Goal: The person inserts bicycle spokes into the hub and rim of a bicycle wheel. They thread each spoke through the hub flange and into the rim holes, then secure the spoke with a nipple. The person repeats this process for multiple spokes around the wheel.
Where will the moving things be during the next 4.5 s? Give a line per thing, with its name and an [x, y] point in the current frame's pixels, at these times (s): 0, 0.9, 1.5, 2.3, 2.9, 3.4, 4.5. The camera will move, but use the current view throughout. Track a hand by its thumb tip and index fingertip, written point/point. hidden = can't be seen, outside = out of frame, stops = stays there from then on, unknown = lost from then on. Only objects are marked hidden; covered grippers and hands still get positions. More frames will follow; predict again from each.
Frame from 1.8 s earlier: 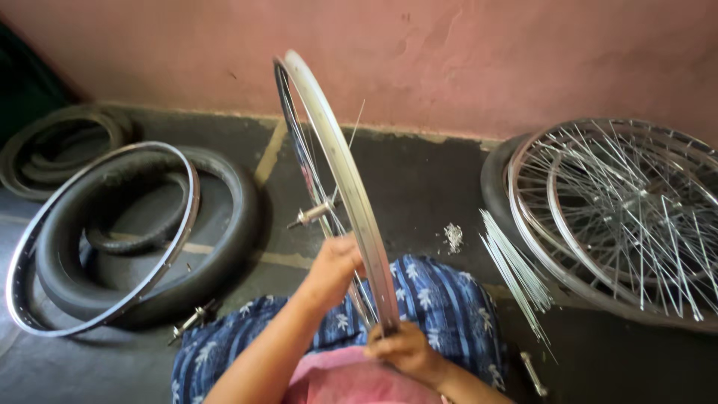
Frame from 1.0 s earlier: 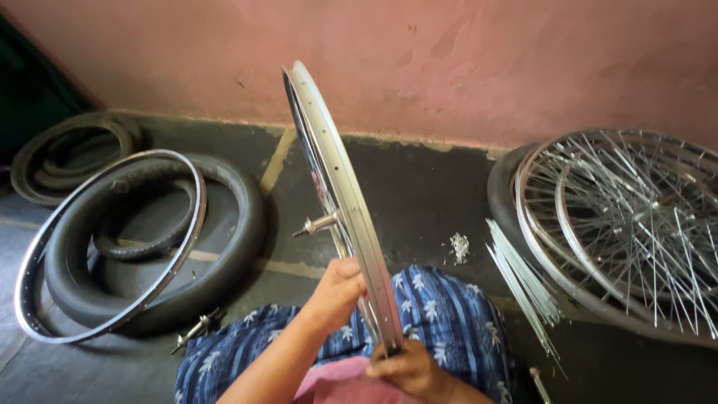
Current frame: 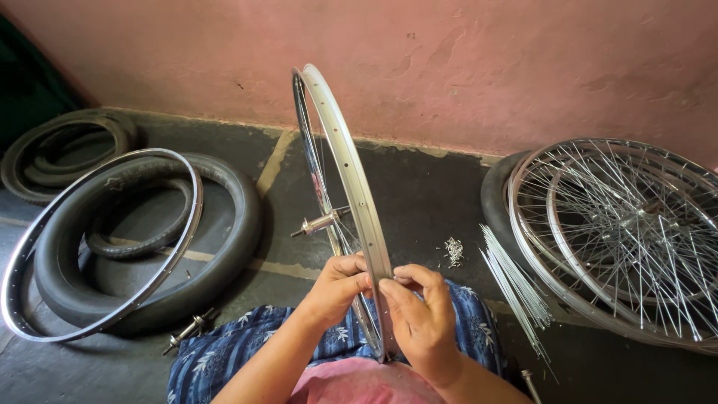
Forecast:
small spoke nipple: [384, 282] [382, 278] [401, 286] [386, 285] [390, 280] [393, 287] [400, 296]
left hand: [372, 277]/[378, 278] [375, 274]/[382, 275] [371, 277]/[379, 279] [378, 279]/[384, 279] [384, 280]/[390, 284] [385, 287]/[390, 289] [383, 289]/[390, 300]
right hand: [389, 290]/[385, 279] [385, 281]/[387, 274] [399, 289]/[406, 284] [389, 285]/[389, 282] [396, 290]/[394, 281] [398, 307]/[395, 291] [407, 314]/[405, 299]

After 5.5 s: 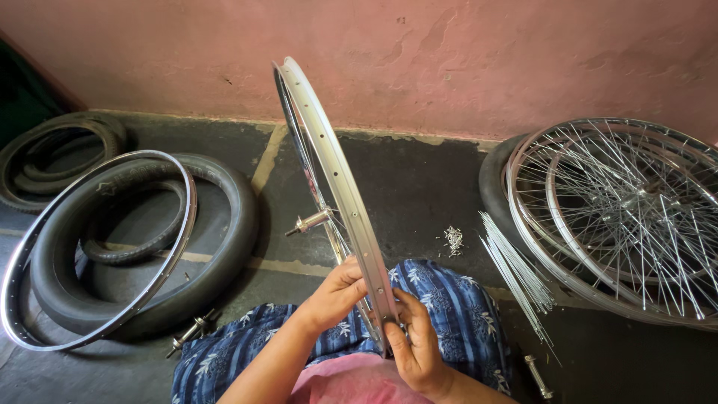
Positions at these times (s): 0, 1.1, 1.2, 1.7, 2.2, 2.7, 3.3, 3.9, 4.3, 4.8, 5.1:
partly laced bicycle wheel: [335, 211] [333, 212] [334, 213] [339, 213] [333, 204] [289, 195] [295, 187] [306, 186] [316, 182] [321, 153] [344, 125]
steel spoke: hidden hidden hidden hidden hidden hidden hidden hidden [377, 139] [399, 178] [408, 178]
left hand: [378, 281]/[383, 292] [368, 287]/[378, 282] [370, 287]/[378, 283] [373, 288]/[380, 282] [338, 273]/[353, 250] [233, 283]/[231, 248] [215, 280]/[217, 256] [223, 289]/[224, 264] [222, 278]/[222, 253] [276, 90]/[260, 65] [314, 49]/[297, 25]
right hand: [392, 327]/[397, 291] [389, 326]/[393, 291] [390, 326]/[393, 291] [391, 327]/[393, 293] [363, 315]/[358, 282] [342, 269]/[334, 264] [318, 267]/[307, 252] [314, 188]/[299, 169] [375, 137]/[373, 132] [413, 172]/[411, 173] [431, 176]/[429, 176]

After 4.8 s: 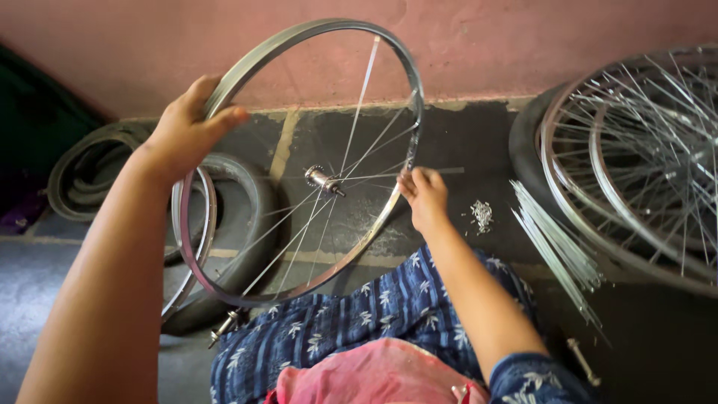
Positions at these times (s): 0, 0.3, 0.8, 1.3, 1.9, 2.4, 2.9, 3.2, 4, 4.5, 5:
partly laced bicycle wheel: [305, 168] [329, 133] [348, 113] [323, 149] [333, 153] [315, 148] [317, 144] [317, 144] [318, 143] [323, 138] [338, 144]
steel spoke: hidden hidden hidden hidden hidden [569, 289] [410, 222] [358, 215] [363, 223] [343, 201] [355, 197]
left hand: [244, 114]/[228, 87] [281, 58]/[264, 32] [308, 19]/[305, 19] [293, 26]/outside [264, 36]/[282, 26] [233, 46]/[242, 47] [231, 43]/[243, 40] [231, 52]/[249, 45] [237, 51]/[258, 48] [241, 46]/[258, 38] [262, 45]/[281, 36]
right hand: [416, 166]/[415, 166] [438, 167]/[436, 166] [446, 164]/[442, 166] [533, 241]/[550, 234] [564, 285]/[570, 286] [590, 297]/[593, 292] [432, 269]/[428, 256] [376, 253]/[371, 243] [370, 243]/[366, 232] [348, 259]/[341, 204] [362, 251]/[370, 214]

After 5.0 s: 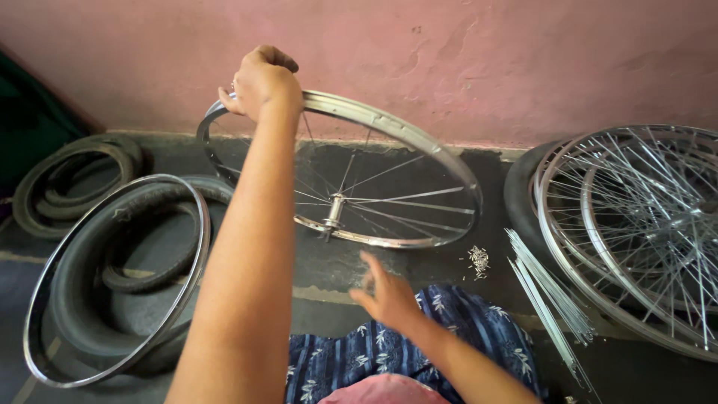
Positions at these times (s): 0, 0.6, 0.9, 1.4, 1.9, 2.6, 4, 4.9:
partly laced bicycle wheel: [340, 180] [338, 226] [355, 241] [341, 254] [331, 252] [338, 250] [343, 240] [341, 251]
steel spoke: [353, 237] [375, 234] [376, 246] [382, 275] [408, 300] [375, 252] [400, 311] [368, 225]
left hand: [272, 70]/[293, 65] [316, 126]/[337, 90] [343, 167]/[372, 113] [306, 189]/[323, 114] [276, 197]/[270, 114] [301, 188]/[295, 106] [308, 176]/[307, 99] [317, 172]/[307, 116]
right hand: [354, 295]/[365, 254] [438, 313]/[440, 292] [409, 314]/[405, 292] [422, 323]/[413, 315] [465, 349]/[460, 337] [404, 259]/[402, 257] [412, 334]/[418, 333] [358, 207]/[351, 190]

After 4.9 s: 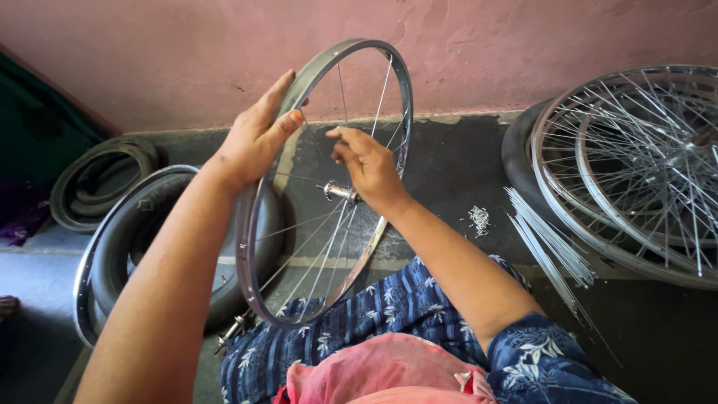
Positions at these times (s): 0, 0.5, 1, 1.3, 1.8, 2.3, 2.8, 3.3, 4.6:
partly laced bicycle wheel: [328, 185] [326, 177] [334, 172] [341, 177] [361, 182] [340, 179] [322, 225] [316, 249] [353, 214]
steel spoke: [349, 163] [375, 174] [387, 186] [395, 195] [429, 194] [389, 184] [332, 162] [326, 181] [354, 193]
left hand: [299, 115]/[288, 72] [283, 110]/[258, 63] [253, 139]/[239, 102] [274, 145]/[260, 105] [303, 148]/[288, 111] [286, 150]/[267, 107] [262, 210]/[235, 169] [255, 248]/[226, 207] [335, 318]/[296, 300]
right hand: [339, 148]/[332, 133] [384, 160]/[381, 150] [412, 178]/[412, 172] [409, 191]/[410, 185] [445, 194]/[447, 188] [407, 176]/[404, 169] [315, 128]/[313, 128] [304, 146]/[305, 144] [348, 178]/[343, 172]

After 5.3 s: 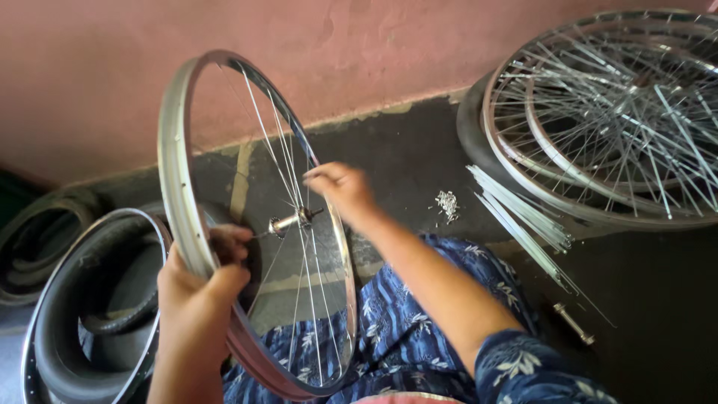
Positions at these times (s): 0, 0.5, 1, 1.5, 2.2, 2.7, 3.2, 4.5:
partly laced bicycle wheel: [267, 222] [256, 202] [264, 183] [271, 215] [303, 238] [320, 233] [317, 242] [310, 252]
small spoke nipple: hidden hidden hidden [358, 250] hidden hidden hidden [390, 309]
left hand: [239, 274]/[234, 240] [263, 308]/[248, 269] [238, 285]/[213, 226] [276, 292]/[259, 255] [362, 336]/[354, 302] [368, 309]/[371, 296] [381, 317]/[389, 312] [381, 291]/[387, 284]
right hand: [314, 184]/[309, 179] [431, 201]/[429, 199] [429, 191]/[428, 193] [366, 238]/[366, 240] [383, 393]/[378, 384] [397, 402]/[393, 392] outside [395, 312]/[393, 310]

